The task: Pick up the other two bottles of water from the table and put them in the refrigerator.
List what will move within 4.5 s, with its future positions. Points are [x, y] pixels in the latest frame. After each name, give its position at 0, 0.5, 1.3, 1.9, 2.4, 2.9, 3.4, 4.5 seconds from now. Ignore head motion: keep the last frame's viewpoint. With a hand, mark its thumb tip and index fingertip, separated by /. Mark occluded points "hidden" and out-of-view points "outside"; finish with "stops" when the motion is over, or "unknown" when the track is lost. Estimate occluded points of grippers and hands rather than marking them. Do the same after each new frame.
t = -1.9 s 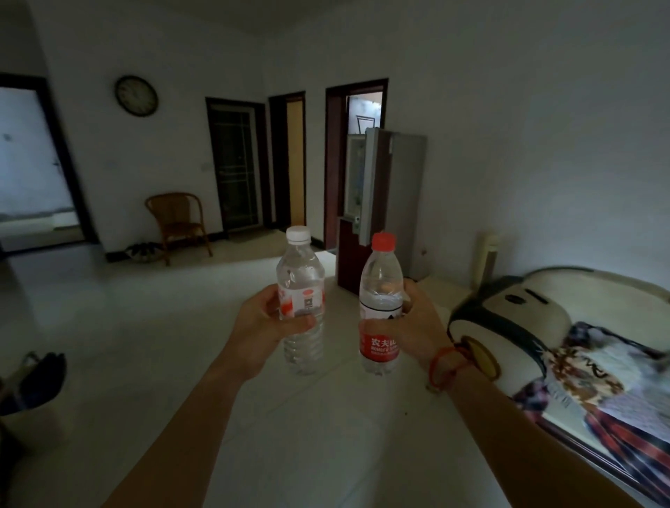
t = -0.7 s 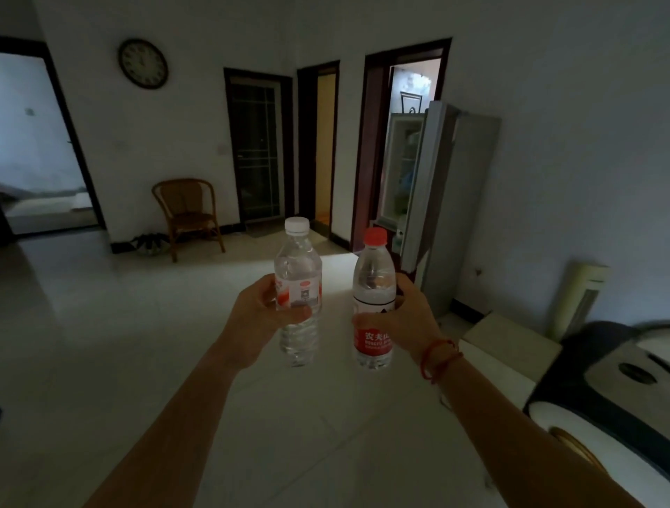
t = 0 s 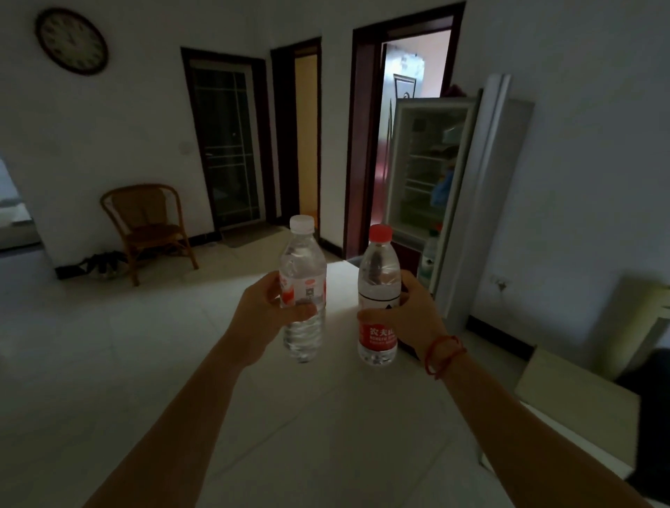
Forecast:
white-capped water bottle: [303, 290] [309, 215] [325, 184] [354, 176] [388, 173] [417, 177] [428, 195] [445, 229]
red-capped water bottle with red label: [379, 296] [358, 216] [353, 188] [377, 177] [406, 178] [423, 185] [423, 200] [441, 234]
left hand: [316, 306]/[303, 275] [314, 221]/[308, 205] [326, 187]/[325, 177] [355, 177]/[355, 170] [386, 175]/[389, 169] [408, 176]/[420, 173] [418, 194]/[428, 188] [433, 226]/[447, 221]
right hand: [360, 314]/[379, 279] [347, 228]/[359, 209] [343, 193]/[356, 185] [370, 181]/[378, 172] [399, 182]/[408, 175] [415, 185]/[429, 182] [415, 197]/[432, 198] [436, 230]/[447, 233]

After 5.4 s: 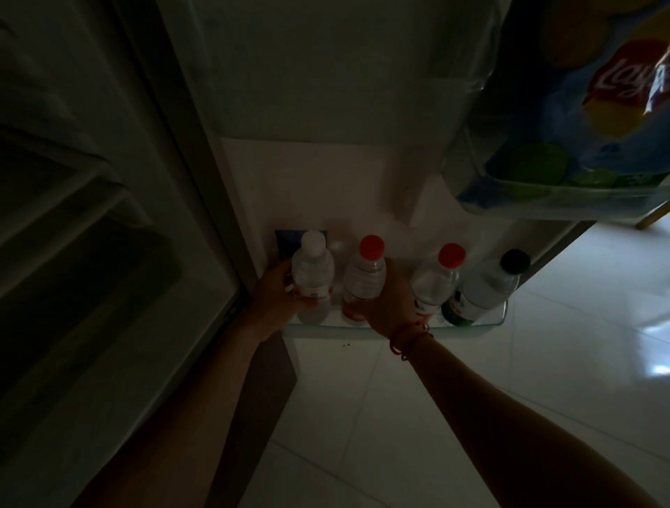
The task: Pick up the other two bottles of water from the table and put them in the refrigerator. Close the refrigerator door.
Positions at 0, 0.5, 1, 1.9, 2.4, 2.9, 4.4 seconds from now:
dark red upper refrigerator door: [403, 105] [403, 105] [403, 105] [403, 105] [403, 105] [403, 105] [369, 53]
left hand: [322, 298]/[314, 259] [321, 303]/[309, 261] [320, 295]/[301, 259] [342, 374]/[288, 278] [361, 369]/[317, 298] [507, 467]/[411, 358] outside
right hand: [348, 295]/[366, 275] [342, 302]/[364, 280] [350, 297]/[362, 292] [403, 347]/[437, 258] [441, 357]/[475, 264] [555, 404]/[557, 303] outside/[658, 156]

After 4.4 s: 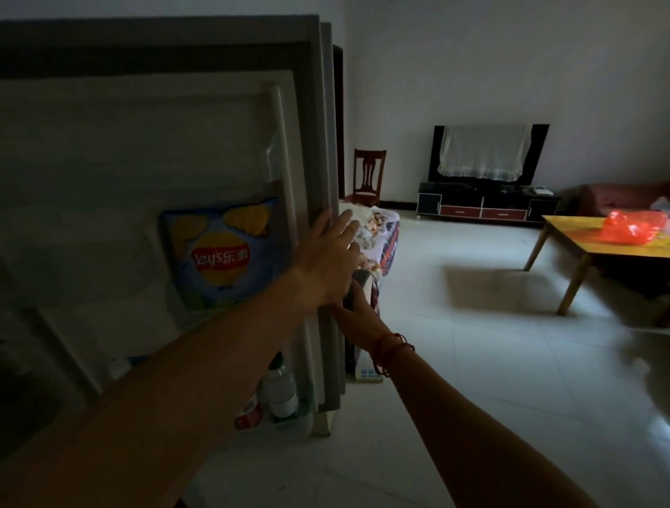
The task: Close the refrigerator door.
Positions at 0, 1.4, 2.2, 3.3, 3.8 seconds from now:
dark red upper refrigerator door: [178, 241] [161, 319] outside outside outside
left hand: [352, 270]/[356, 247] [254, 506]/[244, 414] unknown
right hand: [312, 294]/[341, 278] [258, 477]/[254, 425] outside outside outside

